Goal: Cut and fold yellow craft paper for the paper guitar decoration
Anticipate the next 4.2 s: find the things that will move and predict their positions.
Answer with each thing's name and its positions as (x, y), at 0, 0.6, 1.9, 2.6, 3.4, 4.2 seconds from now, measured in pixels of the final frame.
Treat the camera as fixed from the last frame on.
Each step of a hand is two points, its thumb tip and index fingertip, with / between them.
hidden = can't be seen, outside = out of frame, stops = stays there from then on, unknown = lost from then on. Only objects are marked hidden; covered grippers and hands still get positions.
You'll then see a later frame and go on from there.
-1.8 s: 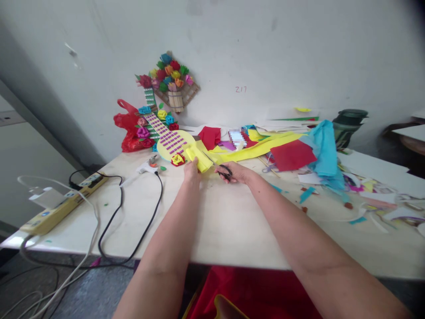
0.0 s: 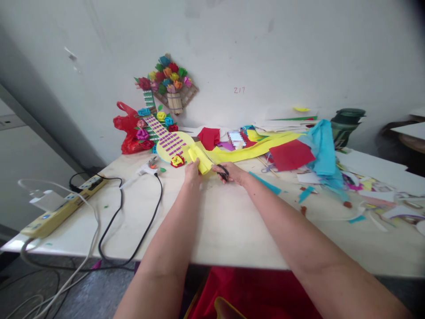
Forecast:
black-handled scissors: (218, 170) (218, 169) (217, 167) (215, 166) (213, 166) (210, 163)
right hand: (212, 167)/(215, 172) (211, 168)/(218, 172) (211, 165)/(215, 171) (208, 167)/(214, 169) (206, 162)/(210, 168) (203, 162)/(207, 165)

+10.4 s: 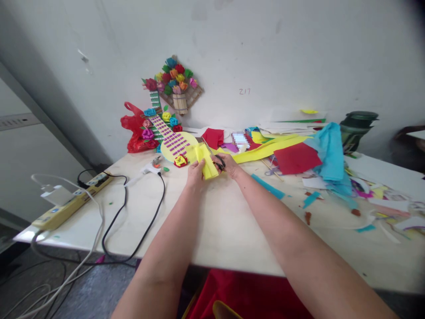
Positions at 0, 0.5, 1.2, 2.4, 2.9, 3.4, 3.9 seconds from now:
black-handled scissors: (216, 159) (216, 158) (225, 152) (234, 173) stops
folded yellow paper piece: (205, 161) (206, 162) (205, 162) (211, 165) stops
left hand: (206, 159)/(207, 158) (208, 159)/(208, 159) (206, 159)/(207, 159) (213, 164)/(211, 168) (211, 160)/(211, 162) (210, 165)/(206, 167) (208, 160)/(206, 159)
right hand: (211, 157)/(215, 162) (210, 157)/(212, 159) (219, 149)/(221, 151) (217, 156)/(222, 165) (217, 164)/(220, 164) stops

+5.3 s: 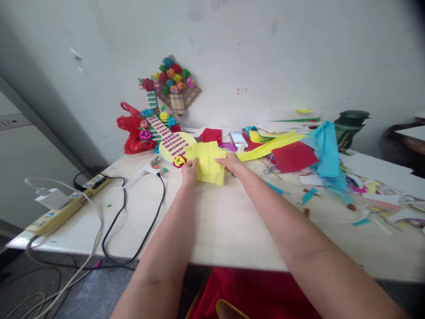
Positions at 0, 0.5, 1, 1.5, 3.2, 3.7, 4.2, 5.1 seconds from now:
folded yellow paper piece: (209, 164) (201, 159) (208, 159) (207, 159) (205, 156) (209, 156) (203, 154) (205, 160)
left hand: (198, 158)/(198, 165) (172, 161)/(175, 166) (180, 161)/(174, 154) (210, 157)/(211, 158) (188, 161)/(188, 157) (192, 165)/(189, 158) (190, 159)/(192, 159) (199, 162)/(203, 161)
right hand: (214, 160)/(217, 162) (227, 154)/(229, 156) (235, 150)/(235, 150) (226, 151)/(226, 152) (240, 136)/(235, 139) (248, 131)/(243, 131) (225, 138)/(224, 137) (205, 176)/(204, 176)

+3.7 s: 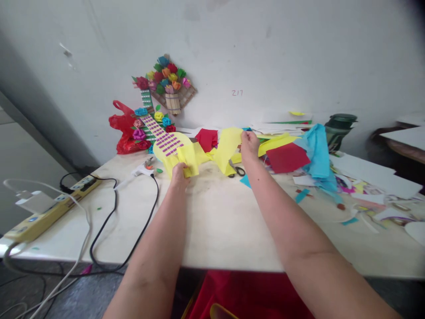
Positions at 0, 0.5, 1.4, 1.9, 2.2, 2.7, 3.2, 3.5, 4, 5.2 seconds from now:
folded yellow paper piece: (204, 157) (198, 155) (200, 161) (200, 164) (202, 165) (207, 167) (207, 168) (206, 169) stops
left hand: (187, 166)/(184, 158) (185, 160)/(187, 160) (194, 163)/(198, 162) (198, 164)/(200, 163) (200, 164)/(201, 166) (201, 163)/(201, 169) (202, 169)/(199, 170) (203, 172)/(198, 168) (202, 172)/(198, 168) (198, 172)/(193, 166)
right hand: (243, 132)/(239, 132) (220, 139)/(219, 138) (200, 177)/(199, 177) (205, 153)/(201, 163) (206, 160)/(207, 164) (214, 162)/(217, 162) (212, 165)/(213, 165) (213, 169)/(214, 167) (213, 173)/(213, 170) (213, 174)/(213, 171)

